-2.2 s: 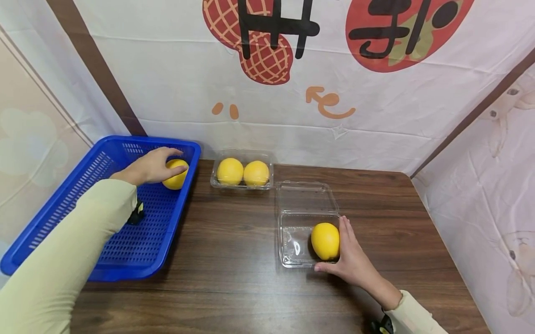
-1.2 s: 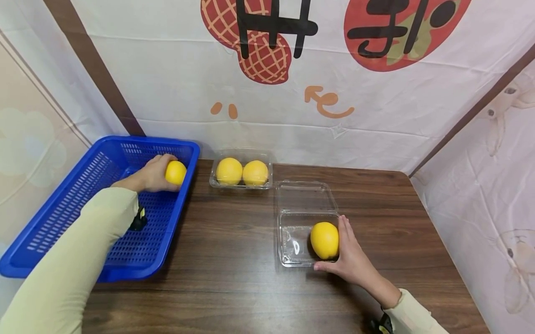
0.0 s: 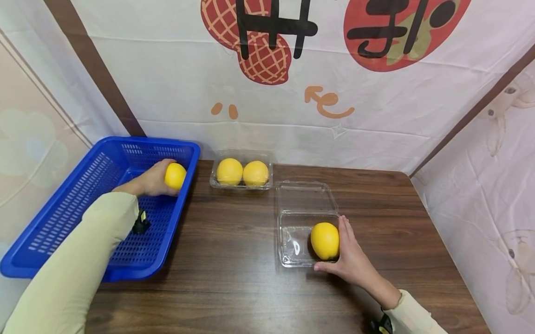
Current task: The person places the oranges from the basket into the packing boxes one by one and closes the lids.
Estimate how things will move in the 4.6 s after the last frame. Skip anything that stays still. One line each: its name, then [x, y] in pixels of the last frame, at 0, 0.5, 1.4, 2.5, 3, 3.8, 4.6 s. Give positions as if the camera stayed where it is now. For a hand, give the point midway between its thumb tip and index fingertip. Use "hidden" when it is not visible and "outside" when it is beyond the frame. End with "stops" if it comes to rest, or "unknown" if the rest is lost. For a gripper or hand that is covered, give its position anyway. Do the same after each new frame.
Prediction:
orange: [175, 176] [174, 176] [173, 174] [168, 165] [164, 163] [165, 165] [165, 172]
left hand: [167, 177] [166, 177] [163, 174] [162, 164] [157, 162] [159, 163] [160, 169]

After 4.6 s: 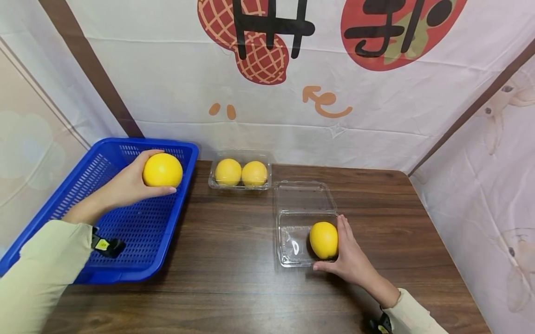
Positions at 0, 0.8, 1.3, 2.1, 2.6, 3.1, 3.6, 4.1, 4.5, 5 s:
orange: [163, 173] [180, 176] [198, 179] [234, 191] [255, 198] [274, 207] [287, 216] [295, 229] [301, 233] [300, 235]
left hand: [159, 170] [177, 173] [195, 177] [229, 189] [250, 196] [270, 206] [282, 216] [290, 229] [295, 234] [295, 235]

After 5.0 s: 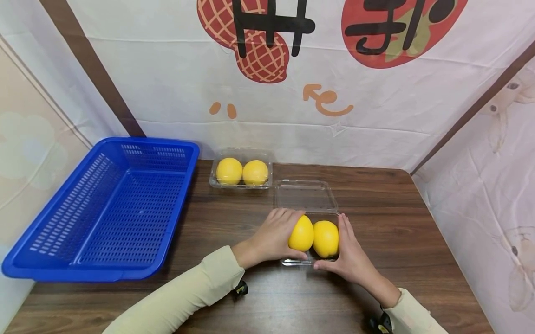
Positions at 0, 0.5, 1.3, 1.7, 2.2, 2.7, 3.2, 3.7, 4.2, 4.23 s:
left hand: [296, 234] [295, 235] [294, 235] [295, 235] [282, 206] [269, 204] stops

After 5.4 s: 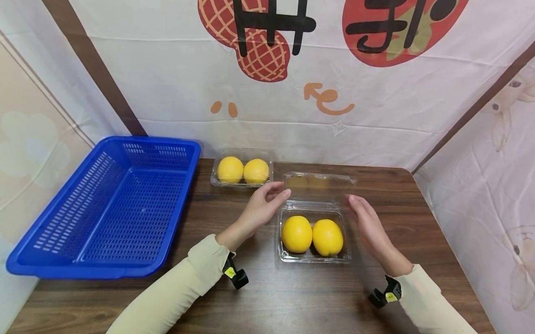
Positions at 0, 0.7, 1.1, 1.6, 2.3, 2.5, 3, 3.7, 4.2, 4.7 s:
clear plastic clamshell box: [314, 225] [315, 228] [315, 229] [315, 231] [315, 235] stops
left hand: [276, 188] [275, 189] [277, 192] [274, 196] [273, 214] [272, 220] [275, 242] [273, 255] [274, 260] [274, 261]
right hand: [338, 197] [346, 194] [345, 196] [344, 199] [342, 221] [341, 229] [340, 250] [338, 260] stops

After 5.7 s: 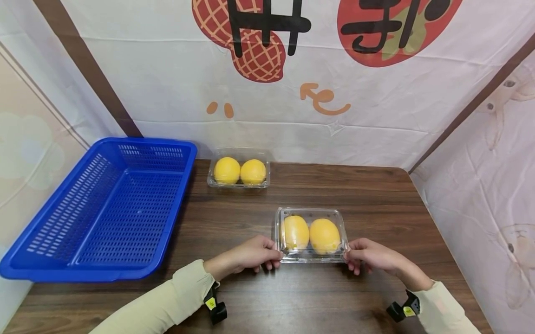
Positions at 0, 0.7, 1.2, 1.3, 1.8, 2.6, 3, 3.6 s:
orange: [295, 234] [294, 219] [294, 203] [294, 201] [293, 190] [291, 177] [290, 173] [290, 172]
clear plastic clamshell box: [312, 236] [310, 220] [309, 205] [309, 202] [307, 191] [304, 177] [303, 173] hidden
left hand: [270, 260] [271, 242] [273, 223] [273, 220] [273, 205] [271, 189] [272, 185] unknown
right hand: [336, 259] [330, 242] [327, 225] [327, 222] [324, 209] [320, 194] [319, 189] unknown

